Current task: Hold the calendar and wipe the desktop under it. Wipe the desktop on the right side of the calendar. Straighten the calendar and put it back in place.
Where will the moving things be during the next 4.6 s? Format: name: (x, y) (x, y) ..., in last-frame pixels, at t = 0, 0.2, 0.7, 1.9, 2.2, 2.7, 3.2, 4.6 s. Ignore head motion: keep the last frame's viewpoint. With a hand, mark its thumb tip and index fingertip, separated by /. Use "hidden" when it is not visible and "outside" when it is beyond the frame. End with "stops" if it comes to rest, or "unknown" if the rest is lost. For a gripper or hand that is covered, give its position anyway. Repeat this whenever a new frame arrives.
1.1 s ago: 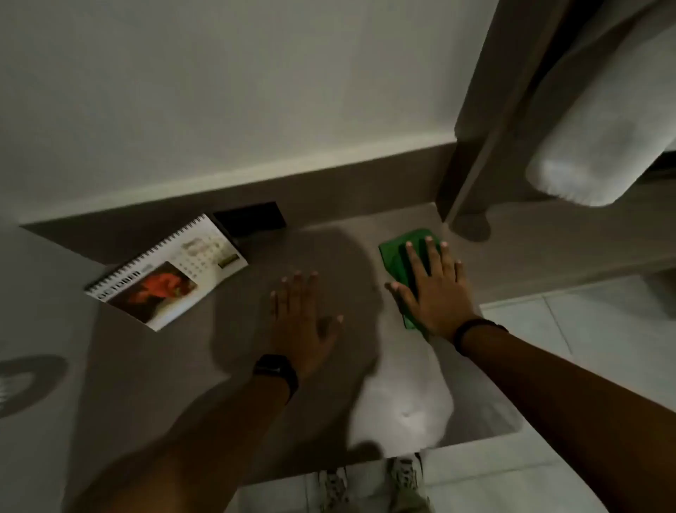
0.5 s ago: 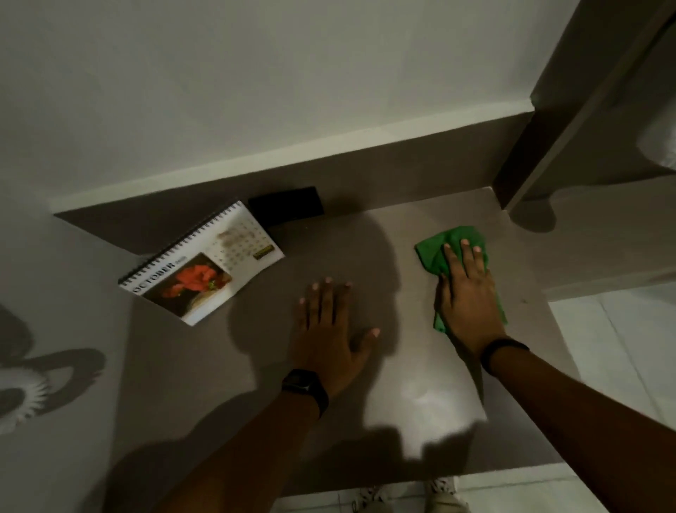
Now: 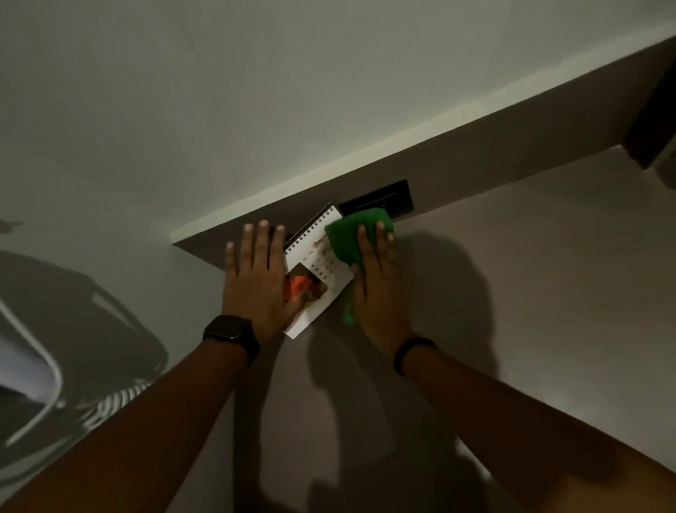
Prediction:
green cleaning cloth: (360, 249) (345, 254) (341, 261) (353, 260) (335, 272) (354, 260) (432, 271) (574, 232)
left hand: (309, 281)/(275, 228) (305, 288)/(281, 234) (305, 291)/(282, 235) (303, 296)/(281, 234) (303, 295)/(280, 234) (301, 296)/(279, 235) (354, 282)/(323, 227) (299, 314)/(268, 320)
right hand: (356, 266)/(367, 229) (329, 277)/(337, 237) (321, 290)/(333, 246) (327, 284)/(348, 241) (318, 308)/(324, 256) (324, 282)/(350, 240) (417, 276)/(427, 234) (364, 254)/(348, 244)

